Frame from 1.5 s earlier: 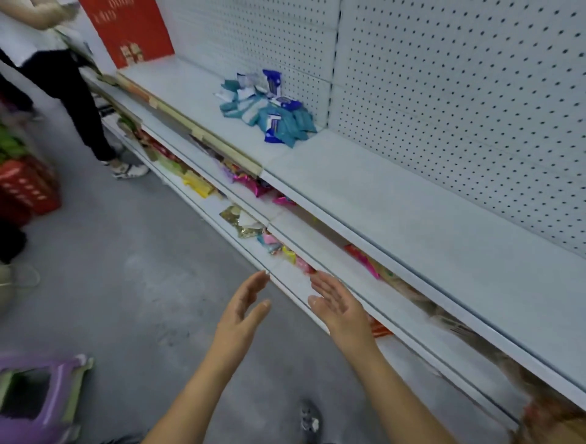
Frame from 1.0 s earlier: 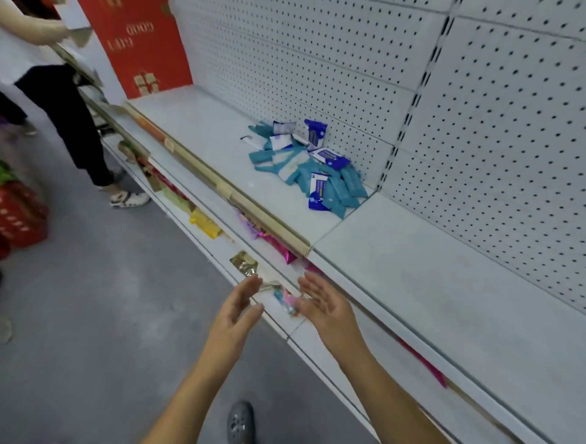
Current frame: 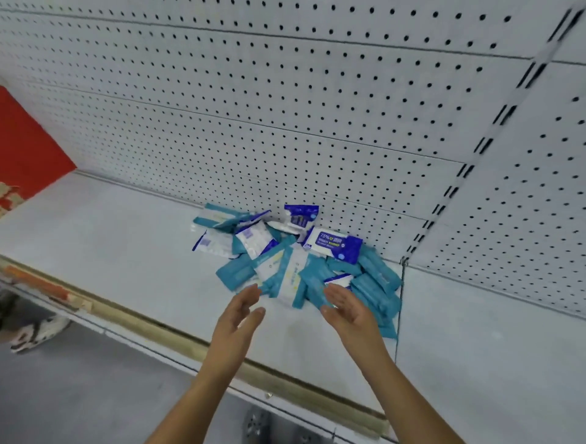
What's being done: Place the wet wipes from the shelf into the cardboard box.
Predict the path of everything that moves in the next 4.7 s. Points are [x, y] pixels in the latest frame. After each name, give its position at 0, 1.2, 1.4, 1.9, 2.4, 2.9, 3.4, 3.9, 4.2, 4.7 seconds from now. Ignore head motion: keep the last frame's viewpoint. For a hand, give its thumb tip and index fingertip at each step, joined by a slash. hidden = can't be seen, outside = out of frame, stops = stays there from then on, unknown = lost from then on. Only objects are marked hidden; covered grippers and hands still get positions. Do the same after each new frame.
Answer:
teal wipe packs with white stripe: [292, 275] [292, 275] [291, 268] [281, 267] [286, 265] [279, 272] [311, 282] outside outside hidden
plain teal wipe packs: [371, 296] [371, 296] [368, 304] [366, 312] [350, 316] [351, 317] [378, 341] outside hidden hidden
left hand: [262, 309]/[260, 287] [277, 261]/[273, 244] [287, 262]/[277, 241] [284, 265]/[269, 249] [278, 268]/[275, 246] [273, 274]/[271, 256] [310, 288]/[315, 272] outside unknown
right hand: [319, 308]/[325, 286] [373, 299]/[382, 299] [371, 302]/[381, 302] [348, 298]/[370, 313] [344, 305]/[359, 313] [345, 302]/[359, 302] [375, 337]/[391, 328] outside unknown

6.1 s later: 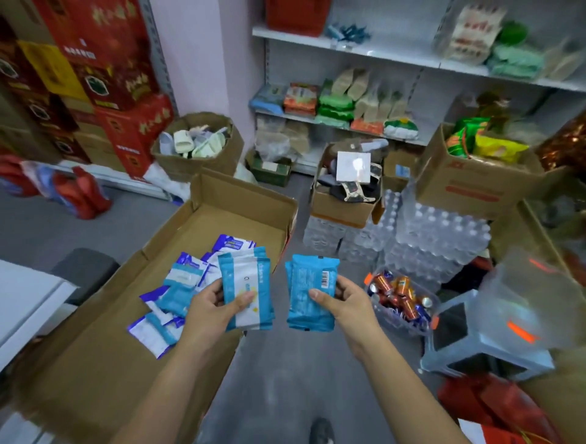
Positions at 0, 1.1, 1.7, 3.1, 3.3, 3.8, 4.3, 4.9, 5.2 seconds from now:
teal wipe packs with white stripe: [246, 288] [215, 246] [218, 241] hidden hidden hidden hidden hidden hidden
plain teal wipe packs: [311, 292] [253, 232] [229, 235] hidden hidden hidden hidden hidden hidden
left hand: [252, 292]/[243, 277] [218, 245]/[212, 247] [213, 240]/[195, 256] unknown
right hand: [311, 293]/[315, 276] [249, 224]/[248, 223] [228, 220]/[223, 218] unknown

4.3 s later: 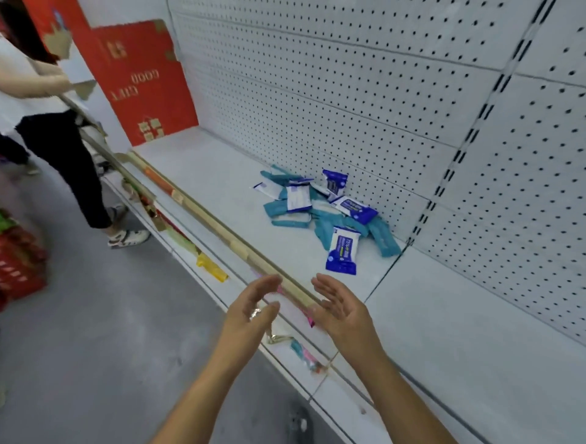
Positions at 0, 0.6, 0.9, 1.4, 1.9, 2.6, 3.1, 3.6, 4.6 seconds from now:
white wipe packs with blue edges: [299, 196] [299, 196] [299, 196] [298, 198] [285, 208] [284, 208] [319, 265] outside hidden
blue and white alcohol wipe packs: [343, 250] [343, 250] [343, 250] [340, 249] [334, 241] [319, 241] [344, 331] outside hidden
left hand: [277, 301]/[281, 277] [283, 205]/[289, 195] [280, 195]/[286, 187] [294, 192]/[284, 197] [285, 198]/[282, 196] [290, 198]/[293, 199] [319, 259]/[327, 260] outside unknown
right hand: [310, 304]/[317, 275] [320, 215]/[329, 202] [340, 220]/[355, 218] [333, 235]/[354, 240] [334, 225]/[345, 226] [322, 221]/[325, 228] [345, 316]/[354, 320] outside unknown

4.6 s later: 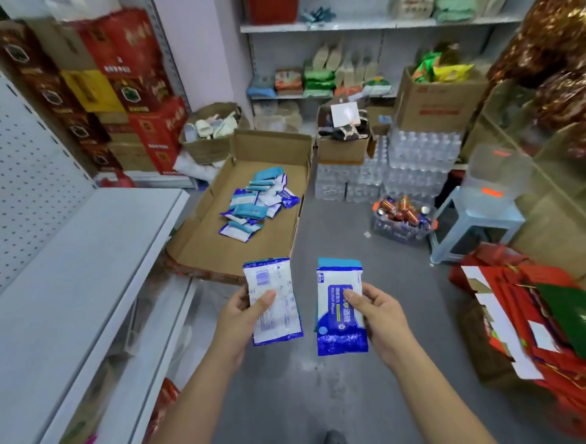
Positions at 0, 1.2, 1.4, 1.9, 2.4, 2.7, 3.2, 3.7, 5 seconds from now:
white wipe packs with blue edges: [273, 301] [285, 150] [277, 157] [257, 189] [252, 194] [252, 194] [252, 194] hidden hidden
blue and white alcohol wipe packs: [341, 307] [313, 157] [299, 157] [274, 187] [255, 181] [239, 176] [239, 176] hidden hidden
left hand: [274, 294]/[271, 285] [285, 144]/[283, 145] [275, 150]/[273, 152] [254, 184]/[253, 187] [248, 168]/[241, 177] [255, 138]/[245, 145] [257, 175]/[235, 190] [240, 393]/[199, 435] unknown
right hand: [343, 294]/[342, 287] [312, 133]/[312, 136] [297, 133]/[297, 136] [266, 166]/[266, 165] [255, 154]/[251, 152] [260, 139]/[249, 135] [252, 171]/[233, 172] [221, 360]/[181, 373] unknown

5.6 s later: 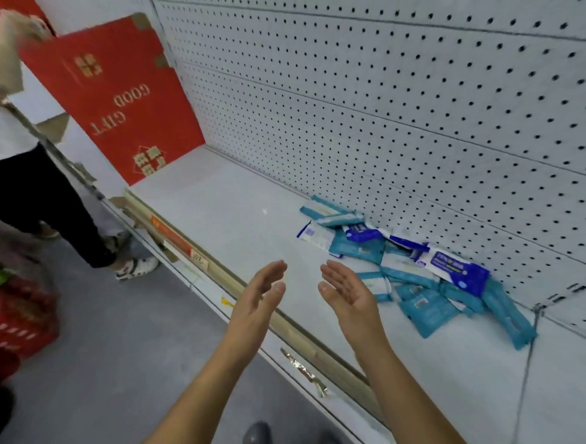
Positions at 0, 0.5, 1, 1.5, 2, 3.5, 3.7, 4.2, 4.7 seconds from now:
teal and white wipe packs: [340, 220] [340, 220] [342, 220] [324, 239] [310, 256] outside outside hidden hidden
blue and white alcohol wipe packs: [362, 233] [362, 233] [362, 235] [362, 252] [345, 266] outside hidden hidden hidden
left hand: [283, 282]/[285, 260] [295, 226]/[303, 221] [335, 206]/[329, 205] [311, 238]/[325, 219] [313, 250]/[316, 236] outside outside unknown
right hand: [320, 283]/[326, 261] [328, 244]/[338, 238] [356, 228]/[358, 234] [366, 250]/[375, 250] [349, 253]/[358, 238] unknown

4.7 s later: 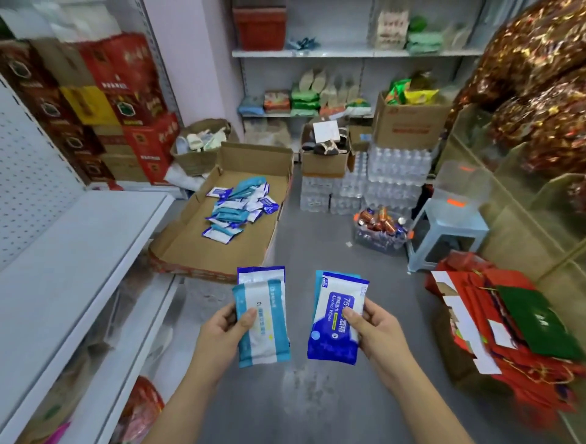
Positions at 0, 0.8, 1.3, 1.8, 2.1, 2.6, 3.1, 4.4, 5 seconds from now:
teal and white wipe packs: [262, 318] [264, 194] [241, 198] [222, 229] [216, 232] [217, 235] [217, 235] hidden hidden
blue and white alcohol wipe packs: [337, 318] [313, 203] [275, 197] [249, 219] [230, 233] [218, 226] [218, 226] hidden hidden
left hand: [253, 312]/[254, 304] [261, 181]/[259, 180] [239, 185]/[238, 185] [217, 216]/[217, 221] [210, 222]/[214, 229] [200, 192]/[185, 204] [175, 305]/[151, 326] unknown
right hand: [345, 308]/[344, 298] [311, 174]/[310, 172] [273, 165]/[272, 165] [237, 191]/[236, 190] [223, 201]/[220, 197] [199, 187]/[186, 187] [170, 284]/[146, 287] unknown

